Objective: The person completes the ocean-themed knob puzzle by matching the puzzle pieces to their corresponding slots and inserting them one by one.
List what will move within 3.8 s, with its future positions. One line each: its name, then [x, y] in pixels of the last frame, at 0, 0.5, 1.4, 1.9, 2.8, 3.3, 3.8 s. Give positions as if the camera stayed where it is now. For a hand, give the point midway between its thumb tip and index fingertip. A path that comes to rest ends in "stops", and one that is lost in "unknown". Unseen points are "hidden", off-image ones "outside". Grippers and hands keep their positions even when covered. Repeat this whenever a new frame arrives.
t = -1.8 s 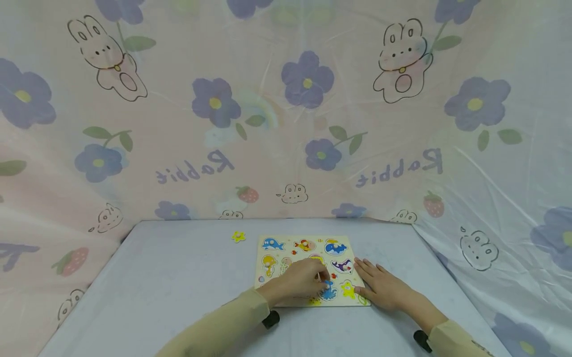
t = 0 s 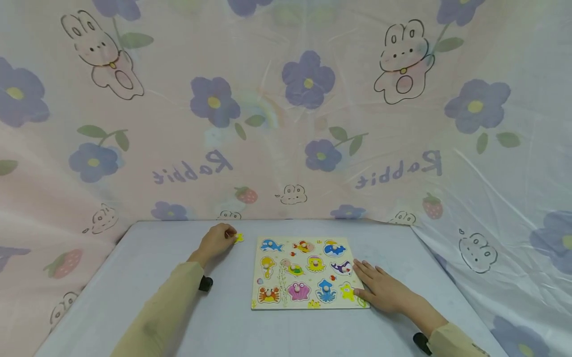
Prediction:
yellow starfish puzzle piece: [238, 238] [239, 237] [243, 240] [267, 252] [336, 288] [350, 293] [352, 293]
left hand: [237, 238] [239, 238] [243, 239] [267, 252] [336, 287] [347, 290] [352, 292]

